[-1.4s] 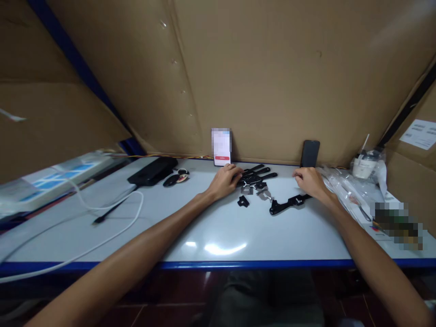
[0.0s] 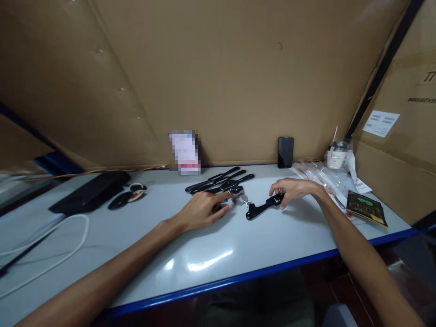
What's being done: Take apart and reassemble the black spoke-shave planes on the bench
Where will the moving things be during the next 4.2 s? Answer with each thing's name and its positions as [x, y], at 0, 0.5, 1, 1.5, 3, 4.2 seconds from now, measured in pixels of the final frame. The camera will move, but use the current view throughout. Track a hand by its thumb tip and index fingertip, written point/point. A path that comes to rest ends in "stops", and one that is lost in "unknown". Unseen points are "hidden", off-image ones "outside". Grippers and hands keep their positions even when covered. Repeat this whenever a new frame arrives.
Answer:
black spokeshave body: [272, 201] [277, 197] [283, 196] [298, 195] [249, 211] [245, 208]
black spokeshave cap plate: [217, 208] [260, 186] stops
left hand: [231, 205]/[236, 198] [232, 208]/[243, 197] [234, 211]/[244, 204] [247, 228]/[258, 210] [244, 217]/[249, 209] [242, 214]/[247, 205]
right hand: [281, 209]/[271, 199] [279, 207]/[277, 197] [287, 205]/[282, 195] [296, 204]/[296, 196] [255, 212]/[254, 212] [255, 208]/[250, 209]

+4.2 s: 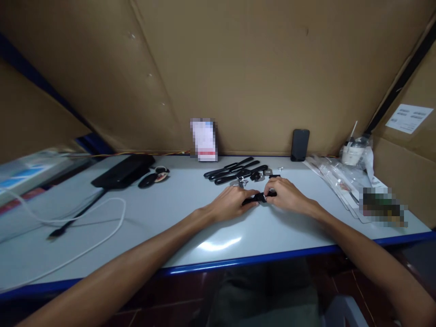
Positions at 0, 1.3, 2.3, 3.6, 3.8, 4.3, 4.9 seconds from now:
right hand: [269, 198]/[264, 199] [271, 192]/[259, 197] [272, 192]/[260, 197] [273, 189]/[263, 197] [273, 191]/[263, 197] [266, 200]/[256, 197] [266, 198]/[256, 199]

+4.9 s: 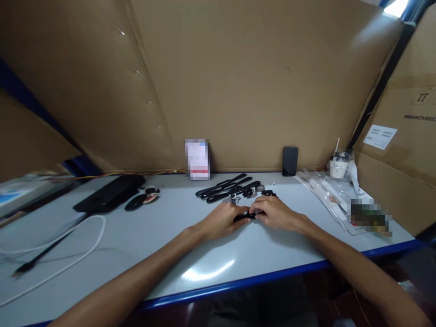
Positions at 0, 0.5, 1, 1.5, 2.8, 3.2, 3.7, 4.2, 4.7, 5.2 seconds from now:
black spokeshave body: [251, 215] [258, 213] [258, 215] [259, 213] [249, 210] [251, 211] [254, 209] stops
slotted steel spokeshave blade: hidden [258, 216] [258, 216] [258, 216] [251, 213] [255, 220] [282, 226] [290, 210] stops
black spokeshave cap plate: [258, 213] [265, 196] [273, 200] [270, 202] stops
left hand: [248, 219]/[250, 217] [249, 219]/[253, 213] [248, 220]/[252, 212] [248, 219]/[252, 209] [246, 215]/[249, 208] [246, 217]/[249, 209] [244, 214]/[247, 209] [235, 195]/[233, 199] [212, 183]/[218, 177] [222, 189]/[228, 188]
right hand: [258, 215]/[248, 216] [262, 202]/[258, 198] [274, 196]/[272, 193] [275, 188]/[272, 189] [259, 214]/[252, 217] [262, 221]/[252, 228] [279, 219]/[279, 226] [287, 177]/[286, 180] [290, 175]/[288, 171] [283, 182]/[286, 182]

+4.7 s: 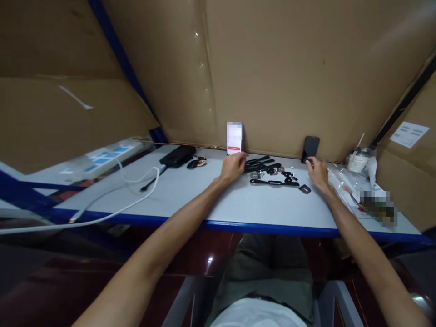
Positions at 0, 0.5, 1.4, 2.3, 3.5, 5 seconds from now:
black spokeshave body: [275, 183] [275, 183] [275, 183] [275, 183] [275, 183] [264, 188]
bunch of black spokeshaves: [259, 164] [259, 164] [260, 163] [258, 165] [273, 168] [277, 162]
left hand: [244, 159]/[248, 155] [251, 165]/[255, 165] [253, 170]/[263, 166] [266, 183]/[268, 173] [265, 178]/[266, 169] [254, 186]/[263, 174]
right hand: [308, 162]/[307, 159] [300, 168]/[303, 169] [306, 167]/[299, 167] [289, 174]/[290, 174] [297, 166]/[295, 172] [301, 165]/[302, 169]

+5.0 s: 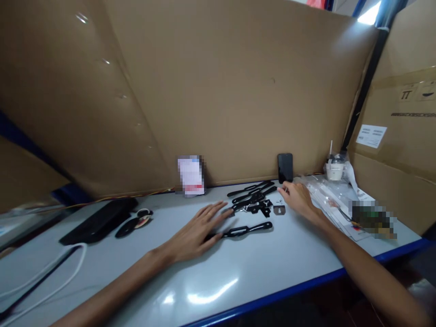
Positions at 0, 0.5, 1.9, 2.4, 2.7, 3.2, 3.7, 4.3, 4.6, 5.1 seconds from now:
black spokeshave body: [240, 231] [233, 234] [227, 237] [233, 228] [236, 218] [226, 213] [231, 218] [228, 216] [237, 228] [234, 214]
left hand: [225, 234]/[235, 212] [228, 238]/[232, 233] [221, 238]/[225, 231] unknown
right hand: [279, 189]/[282, 192] [267, 189]/[267, 193] [244, 235]/[248, 231] [252, 225]/[247, 224] [251, 206]/[248, 203] [279, 195]/[278, 197] [281, 211]/[275, 209] [276, 219]/[272, 216] [250, 208]/[249, 205] [244, 201]/[251, 226]

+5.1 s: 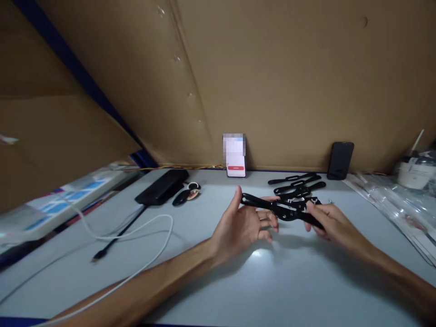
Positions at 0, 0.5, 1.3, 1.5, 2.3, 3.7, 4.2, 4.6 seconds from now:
black spokeshave body: [285, 211] [276, 218] [279, 215] [279, 216] [278, 218] [279, 224] [277, 221] [277, 221]
slotted steel spokeshave blade: [333, 219] [336, 223] [336, 223] [338, 225] [292, 230] [277, 222] [275, 218] [275, 218]
left hand: [250, 184]/[280, 204] [286, 225]/[279, 258] [284, 223]/[275, 244] unknown
right hand: [302, 201]/[306, 231] [268, 249]/[273, 258] [347, 230]/[330, 216] [341, 233]/[337, 220] [288, 226]/[297, 237] [300, 215]/[298, 216] [315, 208]/[311, 204] [316, 203]/[312, 197]

